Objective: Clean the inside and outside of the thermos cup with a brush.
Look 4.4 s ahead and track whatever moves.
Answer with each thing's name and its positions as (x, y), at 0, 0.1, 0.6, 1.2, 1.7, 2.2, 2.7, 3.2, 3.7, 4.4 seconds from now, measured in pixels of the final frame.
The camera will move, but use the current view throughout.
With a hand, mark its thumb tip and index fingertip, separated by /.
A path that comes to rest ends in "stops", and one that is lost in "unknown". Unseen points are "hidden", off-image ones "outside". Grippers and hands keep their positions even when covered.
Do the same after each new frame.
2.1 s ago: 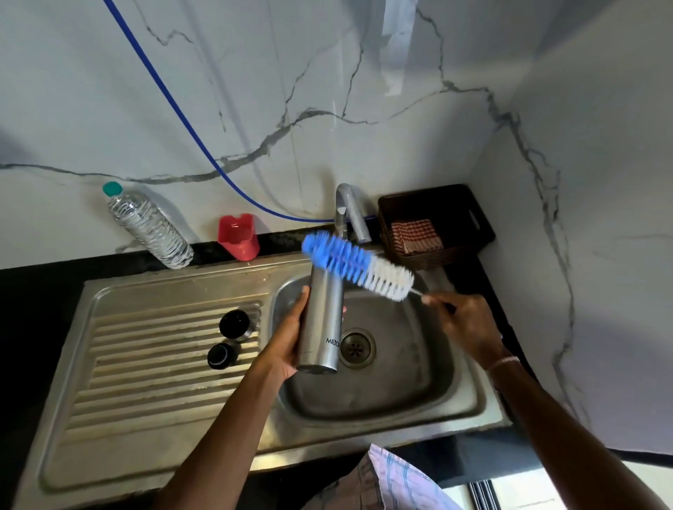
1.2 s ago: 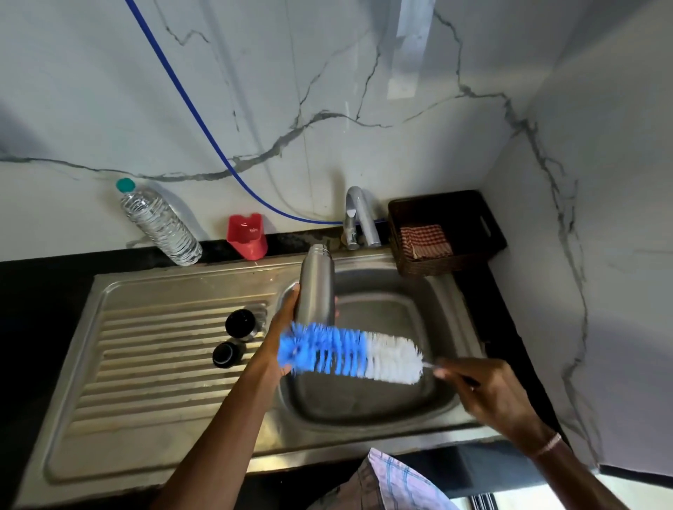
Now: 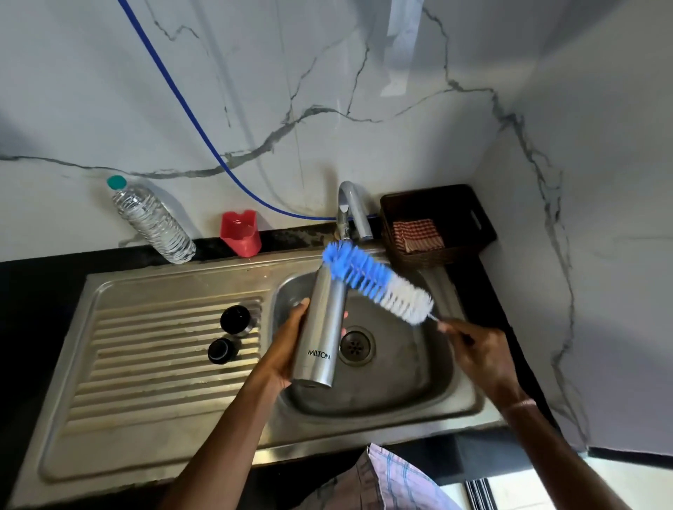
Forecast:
stainless steel thermos bottle: (322, 321) (325, 320) (325, 323) (277, 324) (229, 333) (223, 321) (210, 314) (204, 315) (210, 318) (216, 322)
blue and white bottle brush: (387, 288) (386, 281) (379, 295) (345, 276) (224, 226) (209, 193) (229, 211) (232, 215) stops
left hand: (308, 304)/(335, 317) (312, 302)/(340, 313) (317, 299)/(348, 309) (264, 301)/(283, 307) (215, 321)/(220, 312) (216, 305)/(217, 302) (199, 298)/(203, 292) (193, 301)/(197, 293) (200, 303)/(205, 297) (210, 307)/(210, 298)
right hand: (446, 326)/(442, 321) (448, 319)/(444, 313) (441, 333)/(437, 329) (405, 313)/(411, 317) (262, 201)/(251, 203) (151, 129)/(155, 147) (180, 158)/(186, 168) (209, 172)/(204, 174) (218, 158)/(205, 152) (242, 208)/(215, 164)

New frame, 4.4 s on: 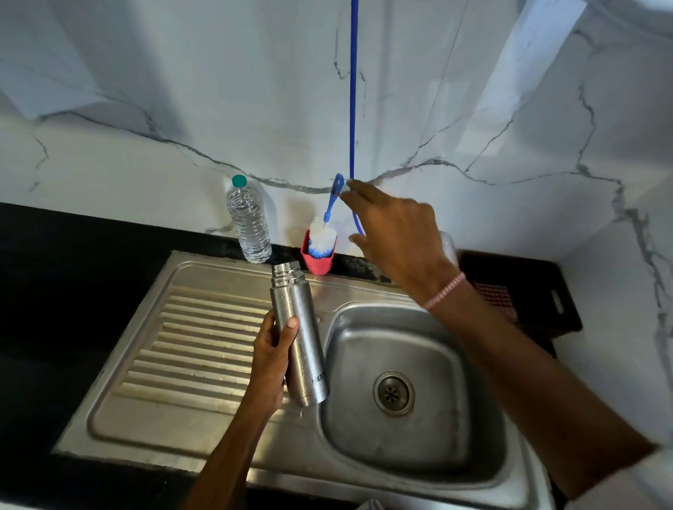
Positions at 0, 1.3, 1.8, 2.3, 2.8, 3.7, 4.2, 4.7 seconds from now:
stainless steel thermos bottle: (300, 335) (448, 371) (445, 334) (440, 312) (401, 374) (233, 300) (224, 298) (221, 308)
left hand: (301, 321)/(297, 309) (323, 430)/(308, 388) (323, 425)/(308, 385) (324, 422)/(307, 383) (357, 411)/(332, 348) (252, 344)/(230, 321) (224, 334)/(219, 315) (215, 349)/(214, 327)
right hand: (361, 238)/(353, 193) (439, 382)/(419, 336) (430, 348)/(419, 330) (418, 329)/(415, 320) (408, 404)/(385, 357) (225, 348)/(244, 291) (219, 336)/(237, 286) (217, 342)/(231, 297)

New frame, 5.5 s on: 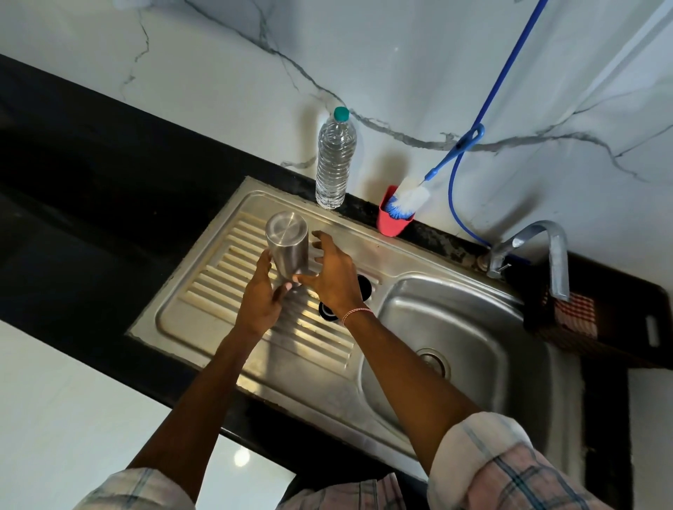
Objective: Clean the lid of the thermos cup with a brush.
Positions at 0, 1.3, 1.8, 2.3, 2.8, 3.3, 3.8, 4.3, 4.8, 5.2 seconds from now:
blue and white bottle brush: (411, 197) (411, 197) (417, 192) (413, 193) (421, 178) (417, 188) (415, 186) (453, 193) (467, 244) (471, 323)
steel thermos cup lid: (363, 287) (363, 287) (355, 282) (363, 269) (370, 277) (362, 277) (370, 280) (377, 286) (380, 289) (399, 294)
left hand: (295, 283)/(276, 249) (371, 302)/(367, 295) (364, 289)/(359, 286) (358, 269)/(356, 267) (364, 274)/(362, 275) (356, 276)/(354, 276) (364, 279)/(361, 277) (370, 283)/(368, 281) (374, 291)/(372, 289) (388, 298)/(393, 298)
right hand: (290, 280)/(314, 234) (418, 319)/(415, 311) (449, 170)/(433, 160) (442, 155)/(438, 151) (472, 111)/(473, 111) (454, 135)/(457, 141) (448, 137)/(441, 151) (579, 219)/(561, 215) (529, 328)/(540, 312) (518, 417)/(511, 411)

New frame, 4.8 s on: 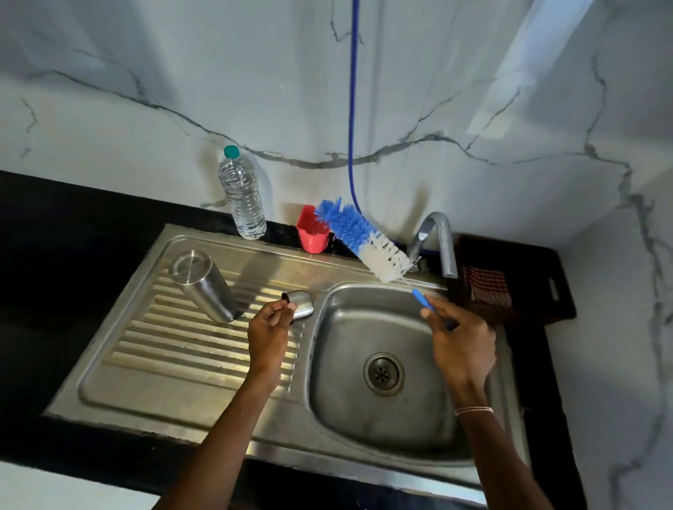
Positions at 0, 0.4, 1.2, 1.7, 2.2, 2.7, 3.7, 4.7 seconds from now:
blue and white bottle brush: (370, 246) (394, 318) (419, 347) (428, 362) (426, 360) (418, 370) (441, 366) (389, 364)
steel thermos cup lid: (299, 305) (316, 305) (387, 320) (390, 310) (394, 308) (384, 306) (366, 308) (372, 312)
left hand: (294, 308)/(293, 307) (308, 312)/(312, 311) (381, 317)/(394, 316) (387, 313)/(400, 315) (386, 308)/(404, 309) (378, 314)/(387, 314) (385, 320)/(368, 293) (379, 309)/(384, 307)
right hand: (426, 309)/(431, 293) (443, 394)/(435, 391) (468, 435)/(460, 421) (479, 448)/(467, 441) (469, 449)/(452, 445) (460, 454)/(446, 456) (493, 453)/(469, 450) (458, 439)/(442, 444)

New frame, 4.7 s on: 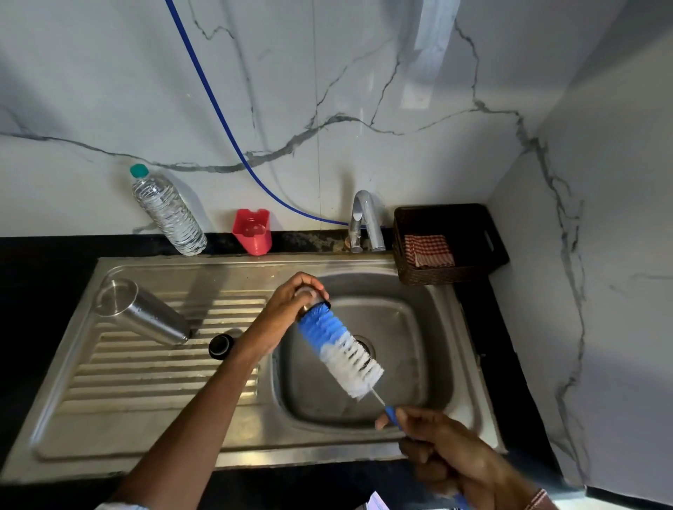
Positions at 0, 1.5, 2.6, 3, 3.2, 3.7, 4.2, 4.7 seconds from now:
blue and white bottle brush: (338, 346) (336, 339) (389, 345) (360, 328) (373, 336) (370, 324) (377, 329) (358, 326)
steel thermos cup lid: (310, 300) (316, 290) (319, 297) (327, 309) (332, 303) (338, 312) (343, 310) (327, 317)
left hand: (316, 296)/(322, 293) (304, 282)/(336, 290) (305, 287)/(314, 293) (323, 295)/(334, 290) (339, 307)/(335, 294) (350, 331)/(336, 294) (349, 331)/(338, 298) (319, 306)/(335, 321)
right hand: (401, 399)/(388, 408) (370, 410)/(366, 428) (436, 426)/(425, 416) (404, 403)/(400, 405) (411, 412)/(414, 424) (410, 396)/(411, 421) (418, 406)/(417, 432) (396, 400)/(395, 413)

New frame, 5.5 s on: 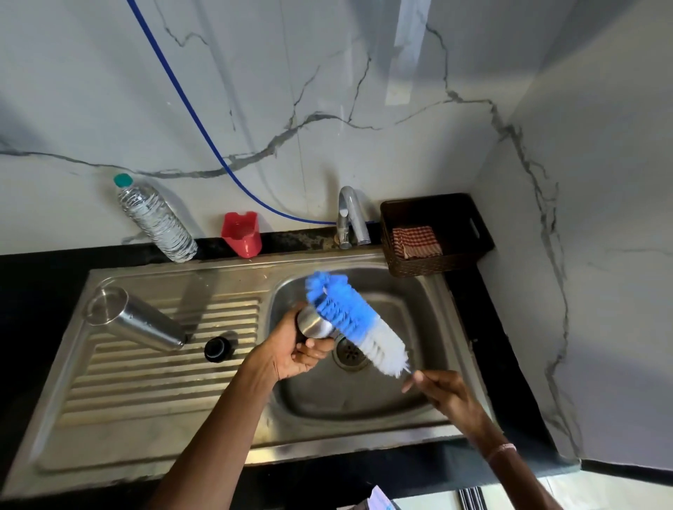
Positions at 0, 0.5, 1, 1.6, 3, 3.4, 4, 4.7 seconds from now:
blue and white bottle brush: (366, 331) (348, 316) (336, 316) (333, 312) (231, 206) (224, 212) (216, 216) (231, 195)
steel thermos cup lid: (314, 322) (309, 322) (278, 314) (247, 313) (226, 314) stops
black thermos stopper: (219, 349) (219, 349) (219, 349) hidden (210, 333) (209, 337) (209, 351) (215, 359)
left hand: (314, 301)/(334, 330) (307, 301)/(325, 328) (285, 327)/(269, 311) (258, 328)/(240, 300) (220, 322)/(217, 321) (216, 332)/(213, 327) (217, 344)/(213, 338) (222, 352)/(219, 345)
right hand: (410, 371)/(404, 392) (395, 359)/(387, 382) (376, 364)/(367, 379) (369, 361)/(359, 372) (302, 231)/(289, 218) (262, 187)/(254, 193) (224, 181)/(225, 183) (275, 159)/(273, 160)

